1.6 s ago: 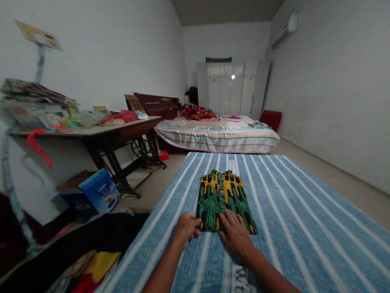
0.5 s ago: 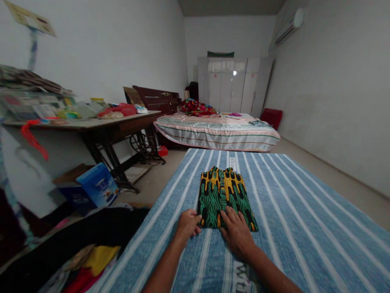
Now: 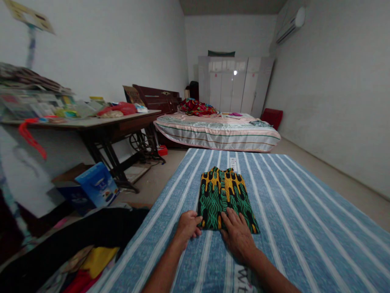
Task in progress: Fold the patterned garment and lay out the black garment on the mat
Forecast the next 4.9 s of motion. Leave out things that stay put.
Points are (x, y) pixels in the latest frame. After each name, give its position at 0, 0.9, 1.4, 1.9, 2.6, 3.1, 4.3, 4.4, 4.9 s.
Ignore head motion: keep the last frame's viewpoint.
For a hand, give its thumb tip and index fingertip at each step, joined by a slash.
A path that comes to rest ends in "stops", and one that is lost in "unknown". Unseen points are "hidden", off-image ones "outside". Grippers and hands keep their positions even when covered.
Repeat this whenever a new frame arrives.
green and yellow patterned garment: (225, 199) (225, 199) (225, 199) (225, 199) (225, 202) (225, 180) stops
left hand: (203, 215)/(200, 216) (203, 215)/(201, 218) (205, 214)/(201, 217) (203, 212)/(200, 216) (235, 195)/(239, 193) (219, 169)/(224, 178) (206, 179)/(204, 177) (206, 180)/(203, 177) (204, 181)/(205, 177)
right hand: (224, 229)/(221, 213) (224, 229)/(221, 214) (223, 229)/(221, 214) (235, 228)/(223, 217) (233, 224)/(222, 217) (229, 174)/(225, 176) (231, 171)/(232, 171) (233, 171)/(234, 170) (236, 172)/(237, 171)

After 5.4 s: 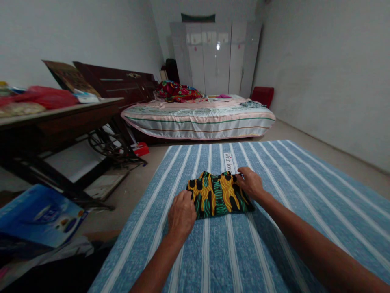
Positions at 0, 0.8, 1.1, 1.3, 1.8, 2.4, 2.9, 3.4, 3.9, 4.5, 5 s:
green and yellow patterned garment: (219, 195) (217, 195) (217, 195) (217, 195) (217, 195) (219, 197) (217, 288) outside outside outside outside
left hand: (190, 201)/(195, 195) (215, 187)/(212, 179) (203, 190)/(199, 183) (200, 192)/(197, 185) (201, 204)/(204, 195) (195, 230)/(193, 215) (166, 284)/(193, 267) outside/(223, 270) outside/(195, 284) outside outside
right hand: (237, 175)/(236, 172) (233, 215)/(235, 198) (223, 212)/(214, 200) (222, 211)/(214, 198) (214, 211)/(206, 199) (216, 192)/(205, 194) (254, 277)/(221, 236) outside outside (286, 261)/(291, 280) (273, 252)/(284, 267)

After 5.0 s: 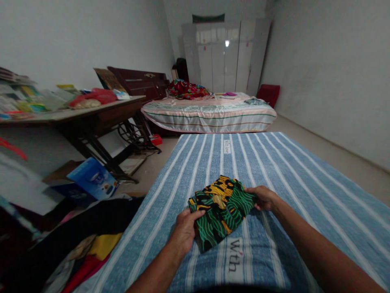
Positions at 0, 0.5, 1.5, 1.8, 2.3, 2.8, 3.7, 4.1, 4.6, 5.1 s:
green and yellow patterned garment: (220, 210) (218, 200) (222, 211) (221, 212) (223, 210) (218, 211) stops
left hand: (206, 212)/(204, 206) (201, 194)/(196, 183) (189, 211)/(184, 198) (211, 220)/(209, 204) (216, 225)/(211, 207) (213, 226)/(210, 207) (211, 204)/(210, 196) (220, 185)/(220, 185) (220, 186)/(219, 187) (224, 180)/(221, 183)
right hand: (244, 191)/(248, 196) (244, 192)/(247, 197) (253, 214)/(255, 217) (231, 221)/(231, 206) (224, 239)/(224, 214) (222, 205)/(224, 205) (243, 204)/(242, 201) (248, 210)/(246, 209) (248, 216)/(244, 214) (250, 220)/(248, 215)

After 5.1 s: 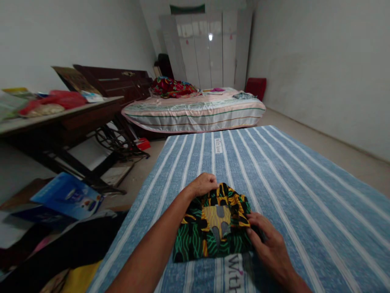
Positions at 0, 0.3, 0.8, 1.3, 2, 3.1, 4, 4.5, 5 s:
left hand: (218, 187)/(214, 190) (218, 185)/(214, 189) (219, 184)/(216, 189) (216, 185)/(219, 185) (215, 185)/(219, 187) (211, 209)/(210, 208) (210, 205)/(210, 204) (209, 206)/(208, 207) (207, 209)/(213, 208)
right hand: (249, 231)/(246, 225) (252, 229)/(250, 216) (233, 199)/(230, 182) (239, 189)/(235, 179) (222, 205)/(217, 198) (222, 201)/(222, 205) (222, 204)/(222, 207) (223, 205)/(225, 206) (227, 203)/(231, 203)

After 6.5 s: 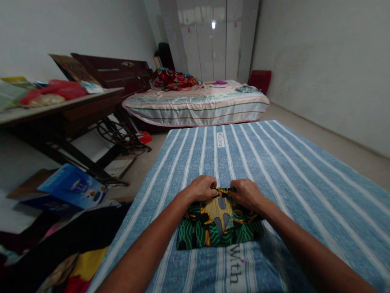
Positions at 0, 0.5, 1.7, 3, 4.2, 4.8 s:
left hand: (215, 194)/(216, 193) (225, 192)/(227, 193) (229, 191)/(228, 194) (233, 188)/(235, 191) (236, 190)/(237, 189) (236, 188)/(239, 191)
right hand: (232, 192)/(233, 192) (235, 193)/(232, 191) (245, 190)/(239, 178) unknown

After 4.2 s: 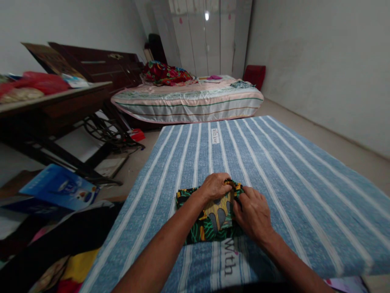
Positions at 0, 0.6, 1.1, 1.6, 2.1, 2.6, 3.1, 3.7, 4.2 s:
left hand: (230, 186)/(231, 185) (230, 184)/(233, 187) (228, 182)/(234, 183) (227, 181)/(232, 179) (226, 181)/(229, 178) (223, 180)/(225, 177) (212, 198)/(217, 201) (202, 217)/(208, 210) (181, 221)/(185, 215)
right hand: (236, 200)/(237, 202) (230, 197)/(229, 199) (223, 208)/(226, 199) (219, 213)/(223, 200) (220, 219)/(221, 206) (232, 209)/(222, 201) (227, 204)/(221, 209) (226, 202)/(221, 206) (217, 204)/(217, 205)

